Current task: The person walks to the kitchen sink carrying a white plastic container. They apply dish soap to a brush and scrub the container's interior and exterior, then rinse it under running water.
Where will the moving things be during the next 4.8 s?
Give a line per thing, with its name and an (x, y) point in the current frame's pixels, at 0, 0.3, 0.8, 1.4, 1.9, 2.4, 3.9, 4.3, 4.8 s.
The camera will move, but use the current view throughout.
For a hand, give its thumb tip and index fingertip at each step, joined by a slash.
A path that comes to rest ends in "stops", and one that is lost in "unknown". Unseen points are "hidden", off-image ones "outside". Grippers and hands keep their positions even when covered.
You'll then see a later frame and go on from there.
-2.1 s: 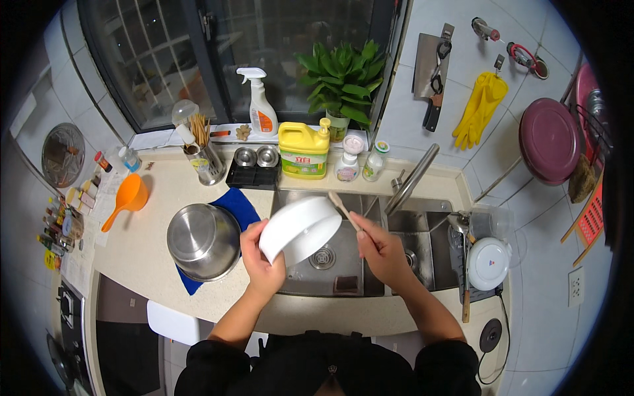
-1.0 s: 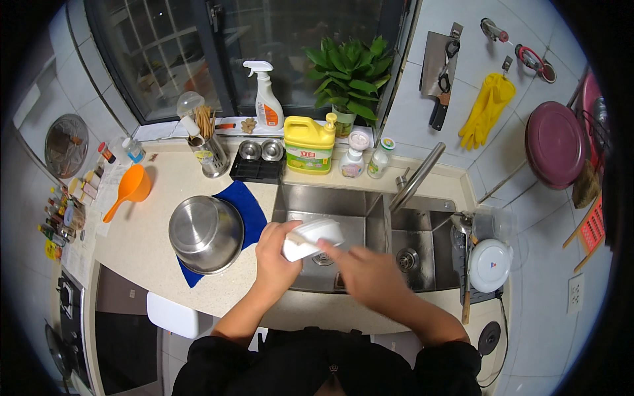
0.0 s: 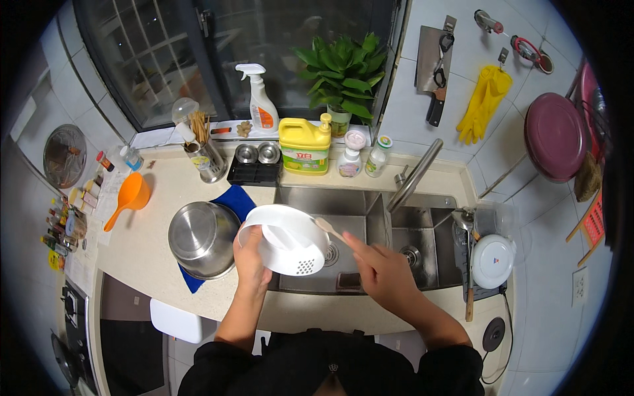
white plastic strainer lid: (285, 240) (298, 244) (262, 213) (302, 239) (285, 226) (283, 233) (272, 234) (274, 219) (284, 214)
beige toothbrush: (339, 236) (327, 222) (306, 267) (341, 213) (332, 221) (293, 221) (345, 196) (350, 200) (348, 187)
left hand: (259, 223)/(264, 216) (273, 225)/(278, 219) (262, 220)/(270, 211) (264, 213)/(282, 207) (251, 217)/(260, 191) (227, 225)/(246, 191) (227, 287)/(198, 239) (234, 253)/(219, 213) (272, 250)/(213, 212)
right hand: (362, 261)/(346, 233) (358, 256)/(340, 226) (324, 286)/(315, 265) (386, 225)/(360, 206) (367, 241)/(346, 222) (359, 260)/(319, 226) (316, 269)/(328, 223) (318, 265)/(334, 220) (328, 248)/(331, 216)

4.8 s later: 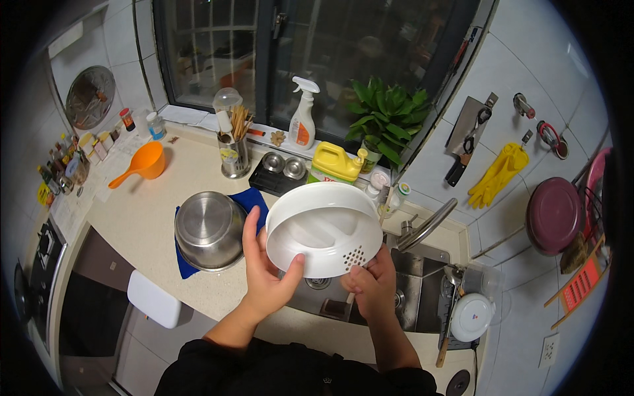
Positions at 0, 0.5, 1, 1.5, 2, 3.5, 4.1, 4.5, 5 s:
white plastic strainer lid: (324, 230) (315, 236) (284, 217) (313, 223) (312, 228) (336, 271) (336, 238) (323, 231) (318, 237)
beige toothbrush: (382, 222) (366, 219) (377, 256) (322, 249) (322, 255) (349, 314) (355, 262) (342, 270) (352, 251)
left hand: (305, 259)/(259, 209) (310, 264)/(309, 240) (286, 229)/(299, 218) (290, 225)/(311, 218) (298, 234)/(309, 228) (328, 269)/(336, 255) (342, 269)/(347, 251) (336, 264)/(337, 242) (338, 266)/(337, 247)
right hand: (352, 270)/(360, 243) (343, 260)/(352, 240) (362, 275)/(369, 253) (331, 283)/(326, 256) (326, 284)/(324, 259) (349, 287)/(340, 285) (373, 289)/(362, 267) (362, 292)/(353, 269) (361, 285)/(360, 262)

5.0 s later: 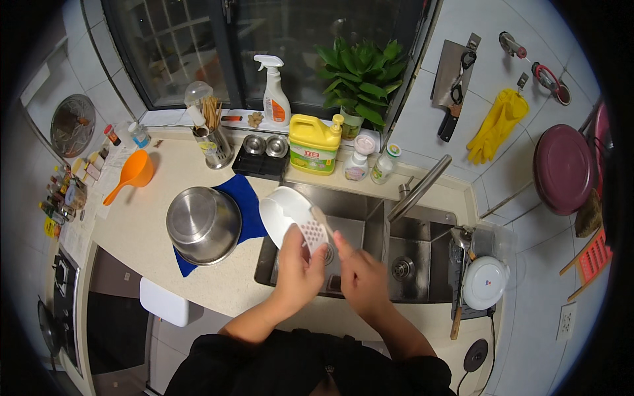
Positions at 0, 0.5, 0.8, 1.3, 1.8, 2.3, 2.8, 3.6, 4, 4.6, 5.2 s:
white plastic strainer lid: (291, 218) (284, 215) (276, 211) (285, 210) (297, 210) (268, 205) (277, 208) (290, 207) (281, 204) (327, 245) (349, 264)
beige toothbrush: (329, 230) (330, 240) (333, 259) (331, 261) (319, 250) (351, 252) (327, 255) (325, 238) (323, 252) (346, 244) (383, 242)
left hand: (318, 246)/(313, 226) (316, 244)/(308, 231) (309, 240)/(302, 221) (314, 249)/(312, 229) (316, 249)/(314, 230) (305, 244)/(299, 240) (309, 251)/(303, 245) (313, 247)/(309, 240) (306, 245)/(303, 238) (294, 225)/(315, 229) (303, 240)/(328, 240)
right hand: (345, 265)/(338, 241) (344, 272)/(338, 248) (344, 283)/(338, 260) (347, 281)/(339, 261) (336, 279)/(327, 253) (353, 278)/(352, 256) (338, 283)/(330, 259) (343, 273)/(331, 244) (343, 268)/(332, 245) (372, 279)/(358, 252) (398, 280)/(387, 255)

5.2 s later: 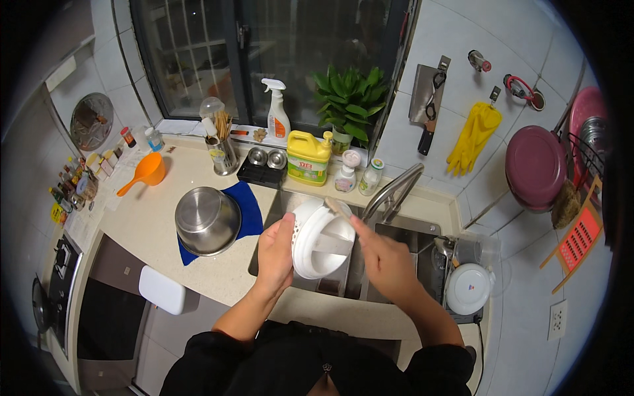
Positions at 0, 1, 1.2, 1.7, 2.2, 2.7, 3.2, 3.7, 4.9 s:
white plastic strainer lid: (322, 238) (319, 230) (316, 226) (302, 223) (295, 263) (307, 253) (313, 253) (339, 256) (344, 251)
beige toothbrush: (348, 218) (314, 244) (299, 256) (325, 239) (324, 285) (317, 271) (417, 252) (406, 192) (405, 244)
left hand: (286, 214)/(306, 218) (269, 213)/(292, 206) (268, 215)/(289, 208) (256, 218)/(278, 207) (265, 253)/(281, 250) (282, 238)/(295, 240) (310, 246)/(314, 250) (325, 242)/(332, 245) (328, 238)/(335, 244)
right hand: (362, 253)/(350, 227) (339, 269)/(326, 242) (327, 275)/(312, 250) (338, 268)/(336, 244) (339, 300)/(332, 284) (330, 283)/(322, 271) (407, 251)/(407, 255) (398, 192)/(397, 194) (403, 239)/(401, 239)

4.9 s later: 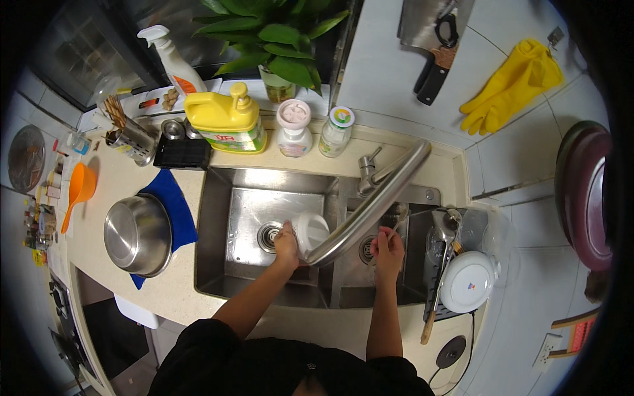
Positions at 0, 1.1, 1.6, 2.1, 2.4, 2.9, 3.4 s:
white plastic strainer lid: (309, 236) (309, 236) (303, 234) (291, 232) (288, 229) (285, 221) (287, 218)
beige toothbrush: (391, 234) (389, 142) (391, 222) (322, 246) (314, 246) (309, 240) (296, 265)
left hand: (286, 221)/(296, 225) (279, 222)/(292, 225) (276, 222)/(290, 223) (264, 218)/(276, 219) (260, 216)/(273, 216) (255, 217)/(271, 210) (257, 218)/(273, 211)
right hand: (389, 228)/(385, 225) (376, 147)/(376, 146) (395, 208)/(389, 206) (325, 255)/(325, 254) (319, 256)/(321, 255) (310, 247)/(309, 253) (294, 247)/(288, 253)

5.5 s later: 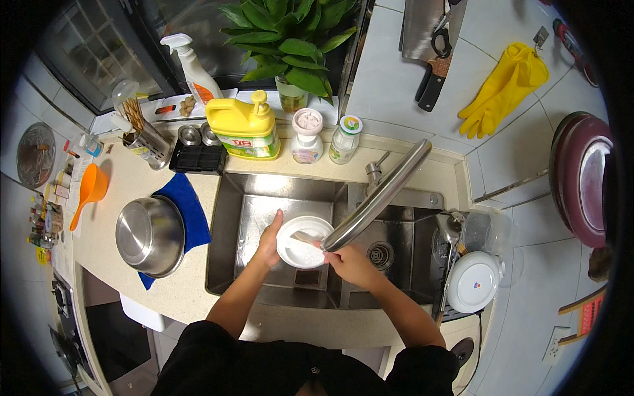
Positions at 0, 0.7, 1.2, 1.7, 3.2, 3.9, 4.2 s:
white plastic strainer lid: (304, 242) (299, 241) (299, 257) (294, 255) (308, 243) (301, 230) (323, 238)
beige toothbrush: (317, 245) (315, 241) (313, 241) (312, 236) (311, 245) (330, 249) (334, 251)
left hand: (276, 212)/(294, 219) (279, 214)/(290, 222) (299, 231)/(309, 235) (299, 233)/(309, 236) (288, 218)/(300, 226) (296, 230)/(304, 228) (312, 227)/(322, 228)
right hand: (333, 255)/(323, 246) (344, 251)/(332, 241) (336, 251)/(331, 246) (331, 247)/(336, 243) (323, 264)/(315, 249) (332, 258)/(332, 244) (337, 259)/(335, 244)

